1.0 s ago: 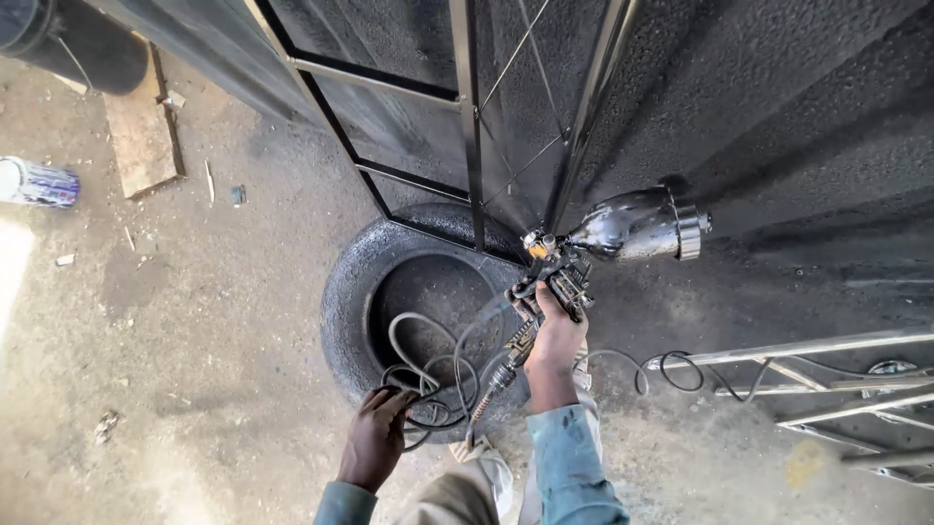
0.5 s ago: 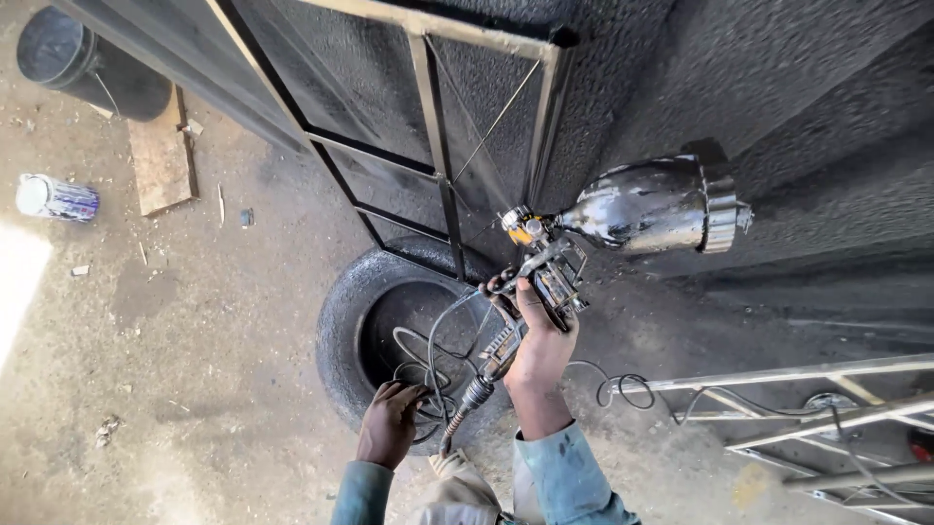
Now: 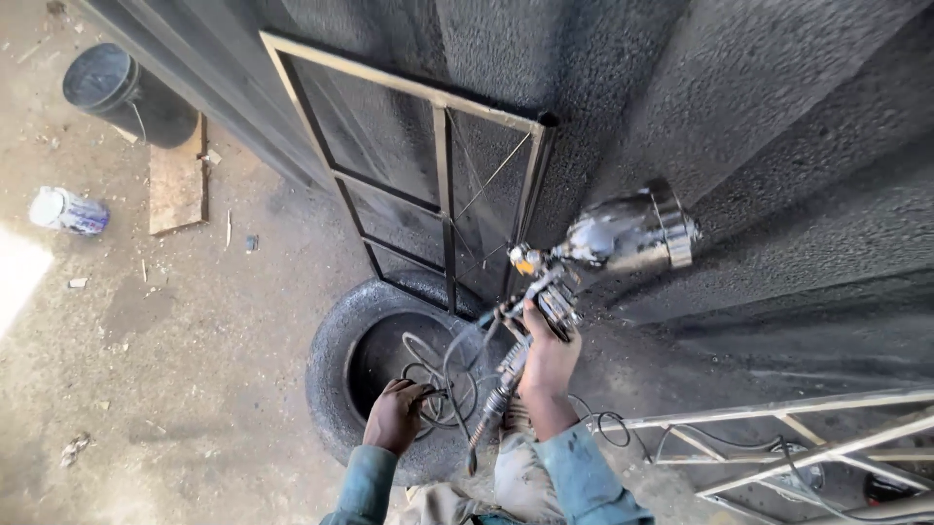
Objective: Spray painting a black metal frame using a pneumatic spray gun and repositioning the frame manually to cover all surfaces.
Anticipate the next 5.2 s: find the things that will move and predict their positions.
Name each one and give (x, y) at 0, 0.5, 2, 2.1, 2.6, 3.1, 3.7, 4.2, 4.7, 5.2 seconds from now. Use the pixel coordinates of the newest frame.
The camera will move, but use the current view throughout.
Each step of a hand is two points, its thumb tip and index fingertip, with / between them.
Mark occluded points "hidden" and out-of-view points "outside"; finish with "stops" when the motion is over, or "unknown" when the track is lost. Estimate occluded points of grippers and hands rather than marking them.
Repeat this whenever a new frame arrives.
metal spray gun with paint cup: (562, 265) (641, 255) (552, 361) (548, 361) (538, 382) (509, 515) outside outside outside (628, 461)
coiled black air hose: (445, 382) (457, 385) (438, 418) (438, 415) (417, 427) (455, 507) outside outside outside (632, 481)
left hand: (424, 395)/(434, 386) (438, 394)/(445, 382) (412, 434)/(422, 424) (409, 436)/(419, 425) (386, 437)/(397, 426) (443, 505)/(444, 486) outside outside outside (644, 517)/(630, 501)
right hand: (529, 302)/(547, 304) (599, 297)/(613, 289) (534, 368)/(536, 365) (529, 370)/(532, 366) (513, 401)/(519, 397) outside outside outside outside (621, 462)/(622, 447)

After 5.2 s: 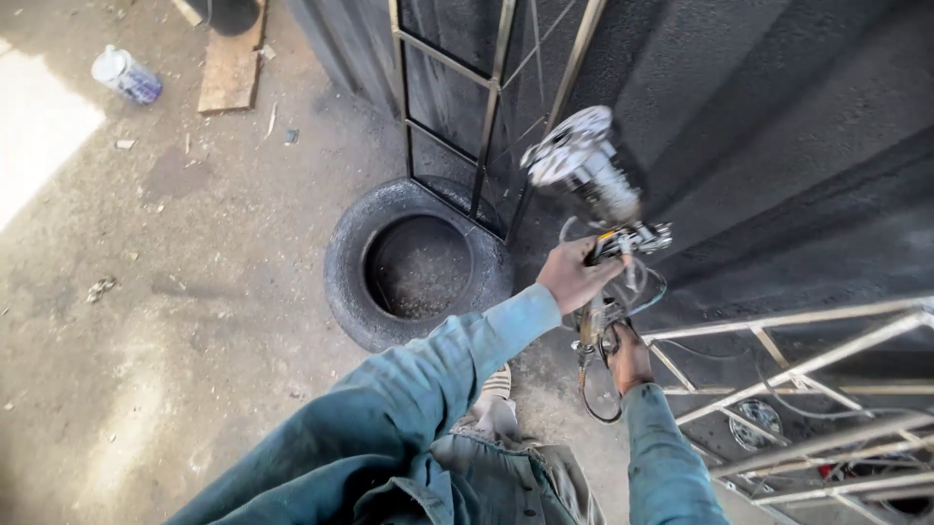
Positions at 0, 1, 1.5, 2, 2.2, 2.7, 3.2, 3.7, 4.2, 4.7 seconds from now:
metal spray gun with paint cup: (620, 226) (668, 183) (651, 205) (601, 205) (573, 223) (546, 247) (544, 249) (535, 246) stops
coiled black air hose: (613, 306) (687, 271) (669, 272) (648, 294) (621, 317) (589, 340) (586, 336) (578, 331) stops
left hand: (625, 266)/(614, 268) (693, 217)/(681, 219) (682, 232)/(668, 236) (624, 236)/(611, 233) (590, 247)/(585, 246) (551, 279)/(547, 273) (557, 279)/(554, 272) (551, 276)/(548, 269) (545, 270)/(539, 264) (541, 271)/(534, 274)
right hand: (603, 324)/(606, 317) (631, 308)/(692, 295) (608, 344)/(613, 315) (640, 322)/(626, 317) (628, 326)/(624, 327) (595, 345)/(571, 346) (596, 353)/(579, 356) (593, 338)/(569, 364) (583, 330)/(571, 330) (589, 347)/(582, 348)

